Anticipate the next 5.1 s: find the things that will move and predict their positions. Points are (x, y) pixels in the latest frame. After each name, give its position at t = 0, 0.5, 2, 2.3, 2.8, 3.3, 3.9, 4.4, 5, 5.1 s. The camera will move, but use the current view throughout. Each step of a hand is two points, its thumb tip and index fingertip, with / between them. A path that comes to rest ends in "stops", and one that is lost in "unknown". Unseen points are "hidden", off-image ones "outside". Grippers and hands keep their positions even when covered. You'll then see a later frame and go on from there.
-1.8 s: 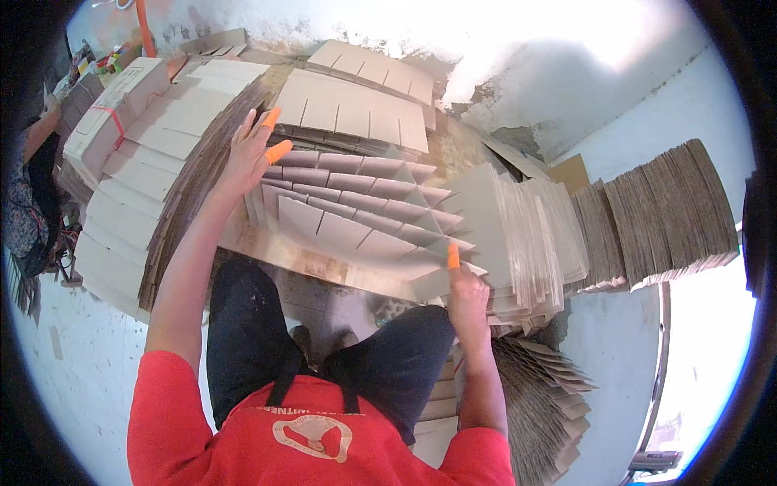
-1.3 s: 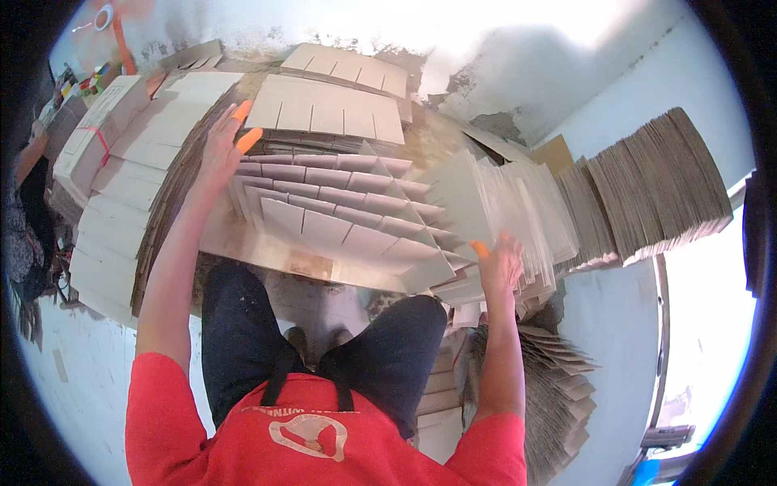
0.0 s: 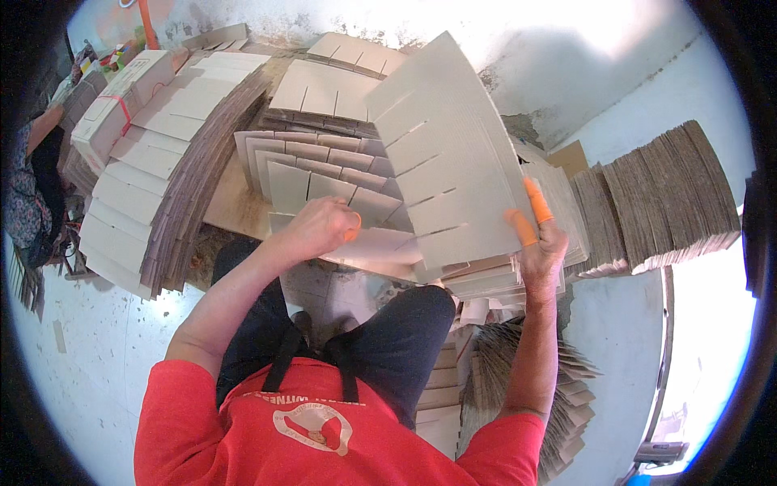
cardboard partition grid: (340, 192) (339, 195) (338, 196) (340, 194) (335, 181) (336, 183) (355, 190) stops
slotted cardboard sheet: (447, 158) (443, 161) (406, 180) (399, 175) (400, 172) (403, 173) (391, 188) stops
slotted cardboard sheet: hidden hidden (474, 177) (474, 177) (474, 177) (474, 177) (474, 177) (492, 200) (543, 165) (540, 132)
left hand: (355, 236)/(353, 227) (348, 202)/(344, 200) (331, 138)/(329, 128) (328, 134)/(327, 133) (366, 230)/(361, 220) (361, 229)/(364, 227) (367, 238)/(362, 222) (317, 222)/(313, 200) (318, 224)/(314, 195) (323, 227)/(320, 200)
right hand: (513, 216)/(528, 183) (497, 224)/(512, 188) (448, 228)/(449, 186) (440, 220)/(441, 184) (437, 206)/(430, 175) (441, 212)/(437, 182) (468, 227)/(482, 210) (522, 227)/(532, 229) (570, 211)/(574, 207) (568, 195)/(580, 185)

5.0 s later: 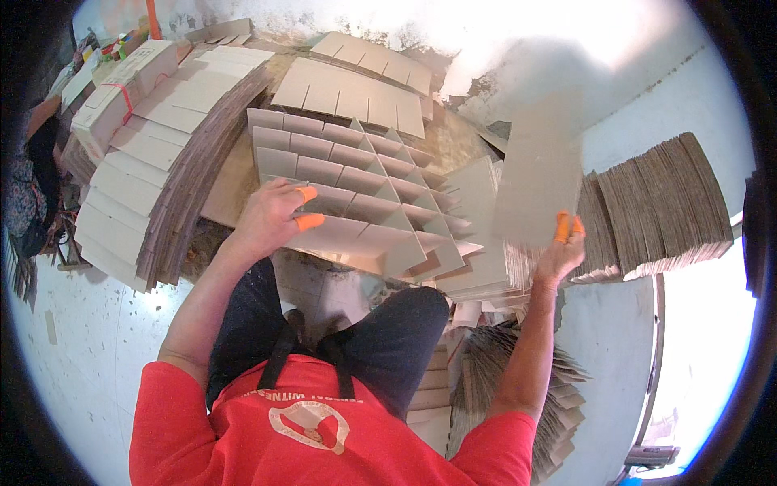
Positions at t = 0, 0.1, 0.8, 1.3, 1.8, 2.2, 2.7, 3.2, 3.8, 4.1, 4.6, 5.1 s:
cardboard partition grid: (358, 188) (354, 186) (317, 177) (316, 176) (322, 178) (355, 187) (362, 191) (348, 191) (284, 169) (279, 168) (288, 167) (313, 177)
slotted cardboard sheet: (540, 170) (539, 139) (384, 140) (369, 148) (356, 158) (348, 182) (351, 190) (351, 190) hidden hidden hidden hidden
slotted cardboard sheet: hidden hidden hidden hidden (476, 207) (476, 207) (476, 207) (507, 140) (352, 140) (339, 139) (320, 156) (316, 153)
left hand: (317, 221)/(314, 192) (321, 224)/(320, 197) (330, 223)/(330, 215) (334, 219)/(332, 214) (336, 214)/(334, 210) (334, 222)/(334, 215) (319, 225)/(323, 193) (290, 221)/(289, 193) (297, 216)/(293, 214) (300, 216)/(301, 211) (303, 211)/(300, 208) (302, 209)/(301, 207)
right hand: (564, 216)/(568, 213) (563, 200)/(575, 191) (447, 191)/(470, 150) (427, 193)/(441, 153) (393, 207)/(396, 191) (369, 245)/(372, 204) (493, 245)/(510, 234) (539, 187)/(569, 165) (388, 158)/(417, 164) (374, 151)/(384, 138) (331, 173)/(334, 142) (346, 196)/(340, 170)

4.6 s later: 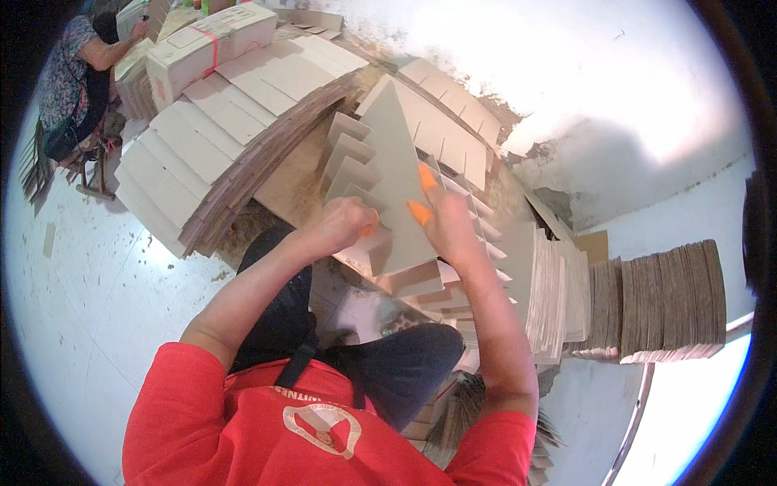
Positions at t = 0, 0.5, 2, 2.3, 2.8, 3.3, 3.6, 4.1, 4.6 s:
cardboard partition grid: (362, 182) (383, 199) (413, 224) (413, 223) (421, 214) (413, 216) (413, 221) (538, 126) (228, 97)
slotted cardboard sheet: (396, 182) (394, 179) (375, 209) (374, 212) (383, 197) hidden hidden hidden hidden
slotted cardboard sheet: (520, 273) (520, 273) (520, 273) (520, 273) (520, 273) (520, 273) (520, 273) (520, 273) (499, 283)
left hand: (366, 229)/(365, 226) (366, 228)/(366, 225) (349, 250)/(352, 244) (341, 246)/(336, 241) (333, 249)/(335, 208) (372, 197)/(412, 168) (388, 187)/(405, 183) (495, 144)/(508, 124) (247, 116)/(249, 111)
right hand: (411, 205)/(421, 178) (418, 231)/(419, 206) (389, 273)/(395, 249) (385, 278)/(390, 246) (397, 257)/(402, 238) (445, 228)/(451, 231) (437, 271)/(437, 248) (541, 287)/(574, 275) (512, 303)/(530, 291)

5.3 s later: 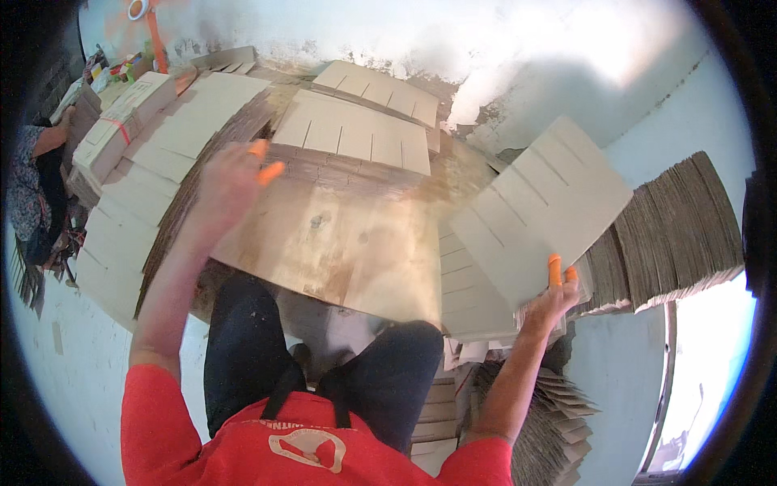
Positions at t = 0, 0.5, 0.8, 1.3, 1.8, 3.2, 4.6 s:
slotted cardboard sheet: (540, 213) (492, 208) (480, 198) (475, 199) (476, 186) (458, 191) (448, 194)
long slotted cardboard strip: (354, 131) (354, 131) (348, 139) (350, 145) (339, 171) (346, 237) hidden
long slotted cardboard strip: hidden hidden hidden hidden (359, 121) (346, 134) (355, 229)
left hand: (277, 168)/(260, 148) (374, 172)/(371, 158) (364, 167)/(369, 162) (381, 176)/(389, 166) (374, 217)/(377, 208) (375, 168)/(378, 161) (376, 175)/(380, 163)
right hand: (551, 260)/(552, 258) (491, 277)/(500, 265) (474, 257)/(471, 258) (465, 248)/(461, 244) (455, 249)/(453, 236) (439, 253)/(436, 239) (429, 258)/(428, 256)

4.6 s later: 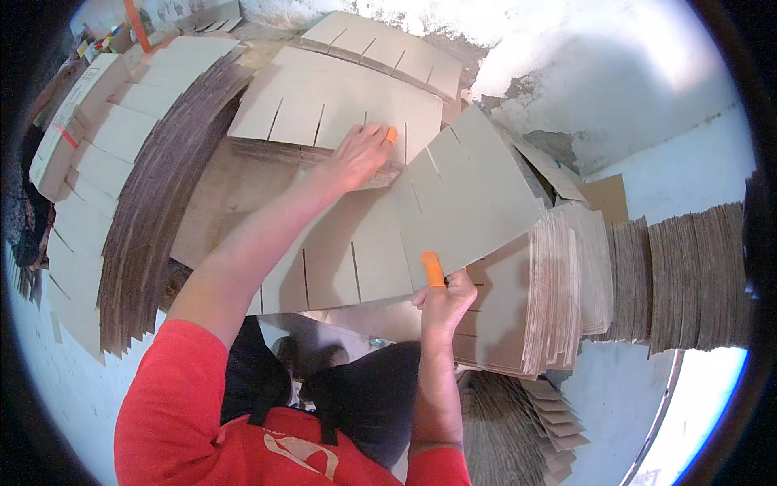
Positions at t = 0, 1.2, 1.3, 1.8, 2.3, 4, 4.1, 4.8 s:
long slotted cardboard strip: (338, 106) (338, 264) (340, 251) (342, 248) (337, 249) hidden hidden hidden
long slotted cardboard strip: hidden (341, 100) (341, 100) (340, 106) (324, 120) (353, 240) (352, 240) (336, 255)
long slotted cardboard strip: hidden hidden hidden hidden (346, 68) (341, 106) (340, 106) (338, 118)
left hand: (376, 158)/(382, 142) (410, 233)/(400, 186) (382, 166)/(377, 134) (370, 147)/(372, 141) (381, 159)/(391, 142) (381, 137)/(394, 124) (383, 137)/(397, 122) (387, 171)/(394, 160)
right hand: (434, 276)/(433, 276) (448, 264)/(452, 276) (447, 263)/(450, 272) (447, 270)/(448, 280) (442, 271)/(445, 288) (456, 274)/(454, 284) (456, 273)/(454, 284) (448, 280)/(475, 260)

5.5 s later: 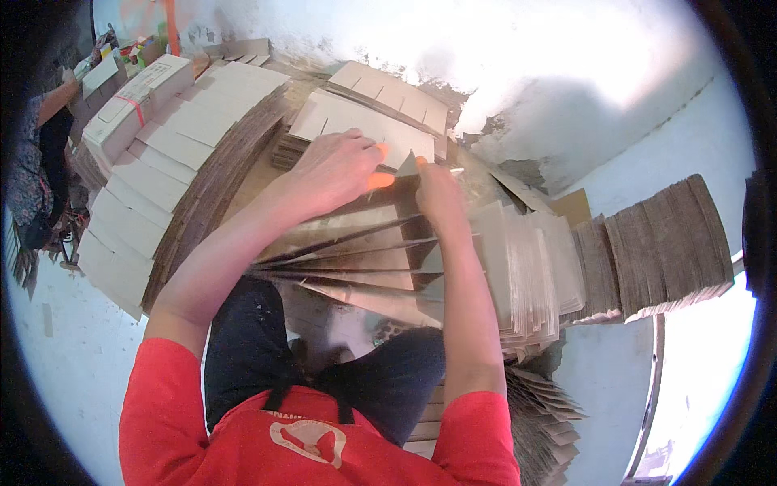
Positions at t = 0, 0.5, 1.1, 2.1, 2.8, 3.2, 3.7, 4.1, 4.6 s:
long slotted cardboard strip: (346, 286) (347, 271) (348, 268) (353, 276) (353, 286) (353, 287) (346, 277) stops
long slotted cardboard strip: (346, 270) (347, 251) (354, 249) stops
long slotted cardboard strip: (346, 250) (348, 237) (351, 232) (345, 215) (345, 215) (345, 215) (364, 226) (350, 221) (350, 221)
long slotted cardboard strip: (346, 233) (348, 223) (350, 216) (342, 192) stops
long slotted cardboard strip: (352, 204) (346, 203) (351, 202) (348, 183) (348, 183) (348, 183) (348, 183) (332, 180) (329, 161)
slotted cardboard sheet: (488, 261) (488, 261) (485, 269) (490, 224) (470, 228) (473, 227) (459, 224) (451, 227) (440, 217)
left hand: (381, 182)/(377, 157) (268, 225)/(265, 203) (235, 222)/(233, 207) (367, 272)/(371, 264) (377, 280)/(374, 277) (383, 281)/(384, 268) (364, 219)/(360, 211) (368, 176)/(365, 172) (353, 162)/(354, 163)
right hand: (428, 181)/(422, 157) (480, 232)/(495, 218) (514, 285)/(523, 279) (527, 240)/(536, 214) (507, 245)/(517, 222) (505, 242)/(515, 222) (493, 244)/(504, 223) (485, 253)/(495, 236) (469, 247)/(480, 222)

